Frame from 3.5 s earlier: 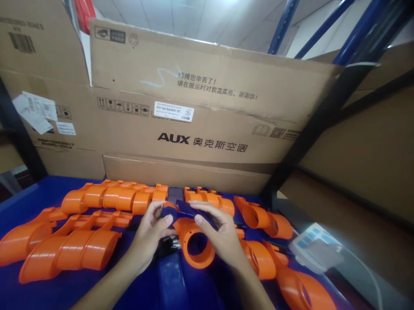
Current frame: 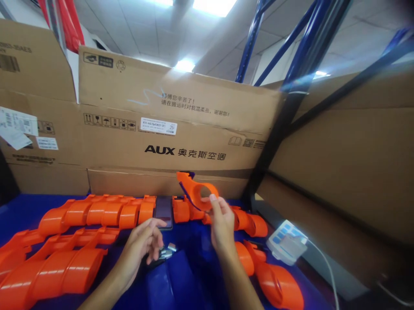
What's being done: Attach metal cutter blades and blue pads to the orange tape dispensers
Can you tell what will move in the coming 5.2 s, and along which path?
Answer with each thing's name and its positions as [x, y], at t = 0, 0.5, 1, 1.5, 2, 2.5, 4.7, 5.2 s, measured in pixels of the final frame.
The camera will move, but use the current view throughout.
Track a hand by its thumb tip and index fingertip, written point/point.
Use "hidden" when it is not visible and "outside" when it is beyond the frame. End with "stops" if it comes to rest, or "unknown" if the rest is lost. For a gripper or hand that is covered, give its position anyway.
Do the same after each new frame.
orange tape dispenser: [199, 193] [234, 202] [228, 210] [225, 213] [221, 212] stops
orange tape dispenser: [239, 219] [239, 219] [239, 219] [239, 219] [237, 214] [239, 209] [144, 239] [160, 251]
metal cutter blade: hidden hidden hidden hidden hidden hidden [169, 234] [184, 211]
left hand: [156, 218]/[164, 225] [159, 222]/[164, 226] [163, 225]/[168, 234] [165, 227]/[170, 236] [172, 234]/[174, 243] [171, 236]/[174, 243] [144, 212]/[151, 224] [163, 224]/[160, 220]
right hand: [213, 195]/[208, 198] [235, 194]/[242, 202] [223, 203]/[229, 207] [237, 219]/[238, 211] [236, 220]/[239, 212] [239, 202]/[244, 199] [175, 236]/[174, 236] [185, 210]/[185, 218]

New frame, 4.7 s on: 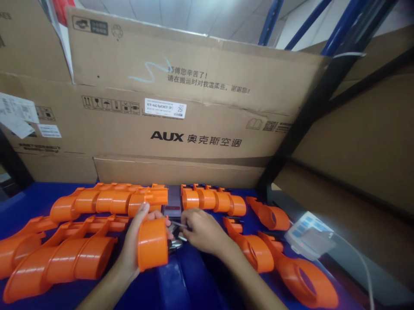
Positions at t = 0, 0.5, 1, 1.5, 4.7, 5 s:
orange tape dispenser: [152, 237] [171, 250] [170, 252] [168, 252] hidden [174, 251]
metal cutter blade: [179, 225] [195, 202] [193, 203] [193, 204] hidden [172, 202]
left hand: [152, 204]/[160, 216] [173, 217]/[170, 212] [169, 214]/[171, 221] [166, 211]/[176, 231] unknown
right hand: [185, 227]/[184, 227] [197, 202]/[197, 210] [196, 205]/[195, 215] [196, 205]/[197, 219] [190, 215]/[187, 210] [197, 209]/[195, 202]

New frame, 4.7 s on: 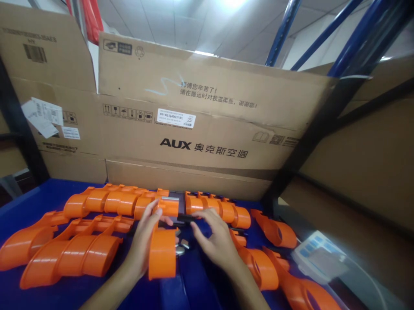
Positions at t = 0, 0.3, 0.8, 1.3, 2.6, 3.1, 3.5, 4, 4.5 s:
orange tape dispenser: hidden [177, 256] [179, 262] [173, 261] [173, 267] [174, 267] [174, 268] [175, 268] [170, 281]
black plastic strip: [187, 218] [191, 211] [184, 217] [178, 215] [175, 219] [177, 220] [177, 220] [178, 221] [183, 229]
small blue pad: hidden hidden hidden hidden [192, 218] [192, 220] [190, 229] [188, 228] [194, 239]
right hand: [194, 222]/[192, 217] [201, 217]/[200, 209] [194, 222]/[190, 216] [201, 224]/[198, 226] [196, 218]/[199, 217] [192, 224]/[195, 220] [190, 230]/[191, 235] [187, 232]/[191, 237] [199, 226]/[192, 210]

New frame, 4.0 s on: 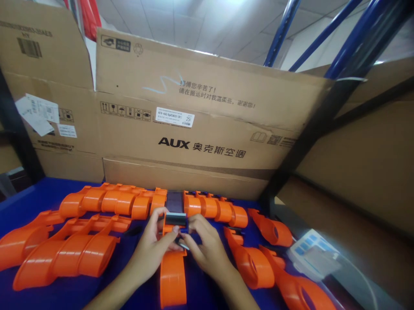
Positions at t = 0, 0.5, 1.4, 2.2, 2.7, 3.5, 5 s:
orange tape dispenser: [173, 268] [168, 280] [165, 271] [162, 263] [170, 273] [192, 243] [177, 216]
large blue pad: hidden hidden hidden hidden [191, 224] [197, 211] [182, 227]
black plastic strip: [176, 220] [181, 229] hidden hidden hidden hidden hidden
small blue pad: [186, 227] [192, 238] [172, 219] [162, 212] [175, 221] [173, 220] hidden
left hand: [179, 226]/[170, 212] [183, 232]/[177, 213] [171, 217]/[182, 223] [162, 207]/[178, 215] [173, 218]/[183, 221] [173, 221]/[171, 211] [173, 223]/[163, 203]
right hand: [185, 231]/[189, 236] [197, 225]/[191, 209] [193, 219]/[188, 221] [198, 229]/[195, 226] [199, 213]/[198, 210] [202, 216]/[198, 205] [186, 238]/[186, 213]

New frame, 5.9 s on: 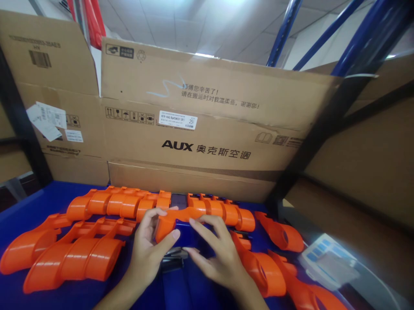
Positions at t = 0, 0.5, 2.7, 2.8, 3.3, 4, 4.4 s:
orange tape dispenser: [181, 219] [180, 220] hidden [269, 204] [264, 218] [268, 231] [268, 231]
left hand: [178, 229]/[166, 215] [176, 228]/[164, 213] [168, 221]/[170, 219] [167, 221]/[169, 218] [167, 220]/[170, 218] [171, 223]/[174, 222] [186, 240]/[187, 232]

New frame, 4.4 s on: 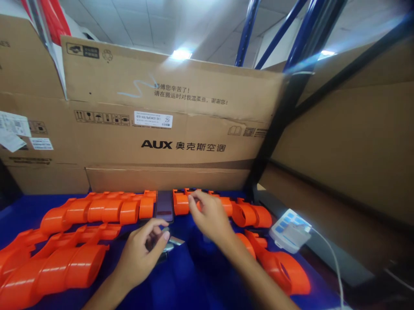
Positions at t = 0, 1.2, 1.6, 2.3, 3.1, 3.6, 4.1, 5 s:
orange tape dispenser: [129, 210] [129, 199] [163, 229] [155, 229] [138, 223] [155, 242] [156, 244] [160, 242]
metal cutter blade: hidden hidden hidden hidden [160, 227] [176, 200] [177, 200] [173, 199]
left hand: [167, 231]/[169, 224] [125, 210]/[136, 190] [151, 246]/[174, 221] [155, 208]/[156, 208] [135, 198]/[142, 207] [154, 210]/[155, 208] [154, 210]/[155, 207] [154, 211]/[155, 204]
right hand: [191, 195]/[189, 202] [184, 201]/[181, 205] [181, 194]/[177, 192] [170, 205]/[168, 208] [163, 225]/[162, 231] [182, 198]/[186, 194] [183, 198]/[187, 196] [181, 199]/[184, 197]

